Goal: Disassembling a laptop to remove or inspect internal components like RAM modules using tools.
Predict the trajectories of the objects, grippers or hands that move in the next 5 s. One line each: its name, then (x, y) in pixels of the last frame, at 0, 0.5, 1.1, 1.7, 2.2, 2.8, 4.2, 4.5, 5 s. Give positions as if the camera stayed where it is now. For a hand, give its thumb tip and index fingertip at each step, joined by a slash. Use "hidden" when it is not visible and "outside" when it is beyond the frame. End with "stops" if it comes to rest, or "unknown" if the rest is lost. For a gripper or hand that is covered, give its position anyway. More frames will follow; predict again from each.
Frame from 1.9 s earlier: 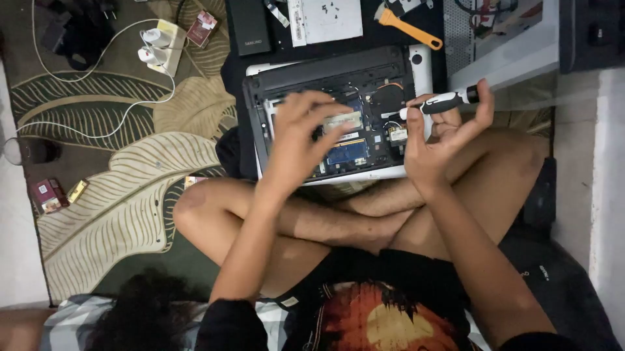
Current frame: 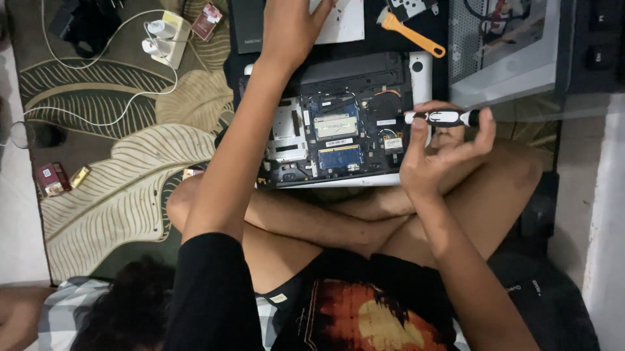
black and white screwdriver: (441, 118) (462, 120) (440, 133) (425, 131) (419, 133) (406, 137) (411, 132) (407, 139) (410, 131)
right hand: (420, 119)/(481, 109) (445, 120)/(513, 123) (426, 138)/(479, 123) (414, 135)/(459, 118) (399, 140)/(440, 121) (403, 141)/(427, 124) (398, 142)/(429, 122) (399, 148)/(425, 130) (400, 140)/(430, 114)

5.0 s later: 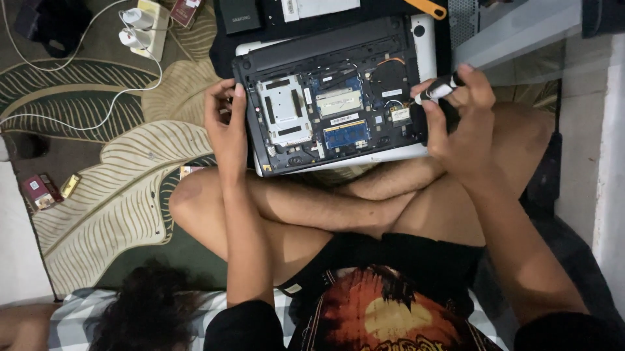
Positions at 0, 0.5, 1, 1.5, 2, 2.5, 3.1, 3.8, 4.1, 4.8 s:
black and white screwdriver: (436, 90) (436, 85) (433, 84) (435, 87) (435, 86) (440, 86) (443, 83) (476, 79) (457, 82) (448, 87)
right hand: (424, 102)/(461, 68) (425, 103)/(460, 65) (421, 100)/(452, 62) (421, 101)/(460, 62) (415, 104)/(459, 58) (417, 104)/(465, 64) (424, 102)/(468, 62) (447, 95)/(526, 56) (432, 98)/(499, 57) (430, 98)/(473, 79)

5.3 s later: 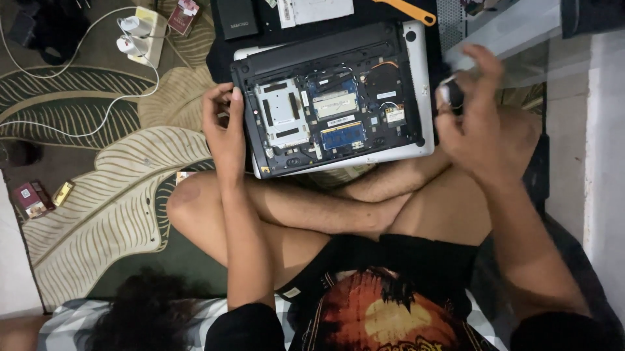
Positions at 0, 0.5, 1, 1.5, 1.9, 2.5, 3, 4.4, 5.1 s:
black and white screwdriver: (450, 94) (424, 110) (408, 110) (425, 89) (452, 60) (458, 94) (463, 93) (460, 97) (460, 98)
left hand: (239, 96)/(233, 88) (239, 97)/(233, 90) (238, 98)/(232, 89) (238, 98)/(232, 90) (236, 96)/(231, 88) (400, 160)/(388, 111) (405, 135)/(400, 101) (384, 97)/(402, 92) (386, 95)/(399, 98)
right hand: (445, 113)/(460, 58) (426, 119)/(414, 100) (416, 112)/(414, 98) (417, 106)/(408, 78) (444, 74)/(485, 16) (430, 106)/(497, 78) (436, 102)/(508, 79) (440, 100)/(514, 91) (439, 101)/(513, 91)

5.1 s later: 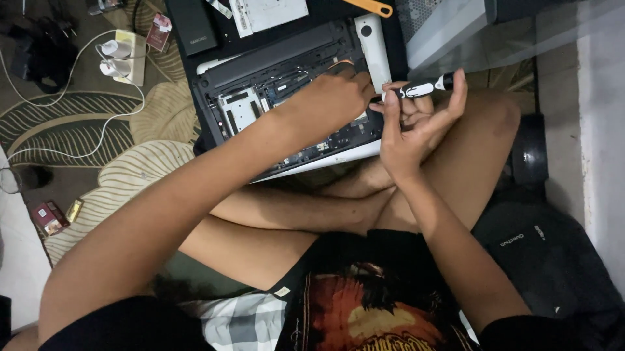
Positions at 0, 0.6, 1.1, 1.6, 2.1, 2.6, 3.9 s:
left hand: (341, 93)/(355, 95) (338, 98)/(350, 91) (329, 97)/(340, 92) (331, 98)/(343, 92) (326, 105)/(343, 96) (343, 98)/(346, 94) (348, 106)/(350, 101)
right hand: (397, 94)/(467, 77) (396, 93)/(464, 75) (392, 94)/(456, 74) (393, 92)/(455, 73) (394, 92)/(457, 72) (394, 93)/(457, 74) (393, 96)/(456, 80)

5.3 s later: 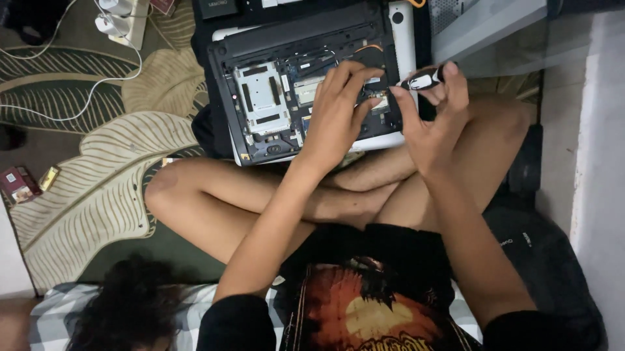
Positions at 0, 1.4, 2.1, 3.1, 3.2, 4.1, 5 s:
black and white screwdriver: (420, 81) (433, 79) (466, 68) (467, 104) (465, 105) (455, 116) (366, 78)
small wireless card with white label: (380, 102) (380, 102) (382, 101) (379, 100) (380, 100) (378, 82) (316, 91)
left hand: (375, 103)/(380, 73) (388, 102)/(382, 99) (381, 96)/(380, 91) (377, 94)/(374, 93) (377, 93)/(373, 93) (371, 74)/(369, 78) (304, 82)/(308, 78)
right hand: (400, 93)/(446, 66) (415, 93)/(481, 60) (441, 85)/(523, 52) (444, 119)/(519, 86) (443, 121)/(517, 88) (448, 117)/(488, 79) (330, 82)/(329, 78)

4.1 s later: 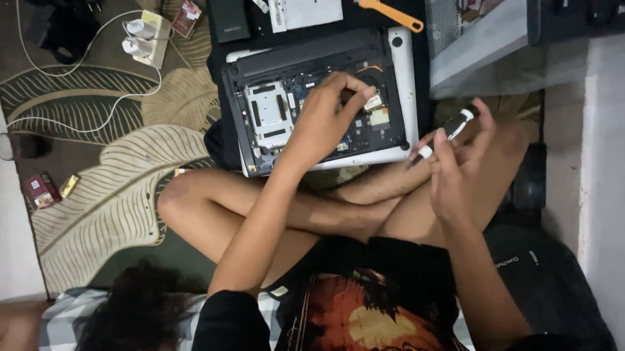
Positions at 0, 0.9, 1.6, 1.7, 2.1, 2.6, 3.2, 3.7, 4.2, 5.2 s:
black and white screwdriver: (446, 135) (356, 95) (362, 81) (368, 62) outside outside outside (354, 0) (349, 15) (349, 15)
small wireless card with white label: (373, 101) (314, 108) (323, 111) (323, 105) (319, 100) (313, 98) (315, 99) (309, 95) (302, 86) (327, 94)
orange-handled brush: (391, 13) (391, 13) (391, 13) (391, 13) (391, 13) (391, 13) (391, 13) (391, 13) (378, 1) (379, 86)
left hand: (367, 95)/(365, 98) (304, 100)/(308, 97) (315, 109)/(315, 96) (315, 106)/(317, 87) (311, 107)/(315, 95) (308, 106)/(312, 93) (308, 107)/(307, 99) (306, 99)/(308, 94) (295, 91)/(296, 80) (314, 106)/(319, 103)
right hand: (439, 135)/(475, 101) (329, 101)/(328, 97) (331, 83)/(332, 82) (333, 63)/(337, 65) outside outside outside (368, 8)/outside (405, 3)/outside (360, 91)/(363, 95)

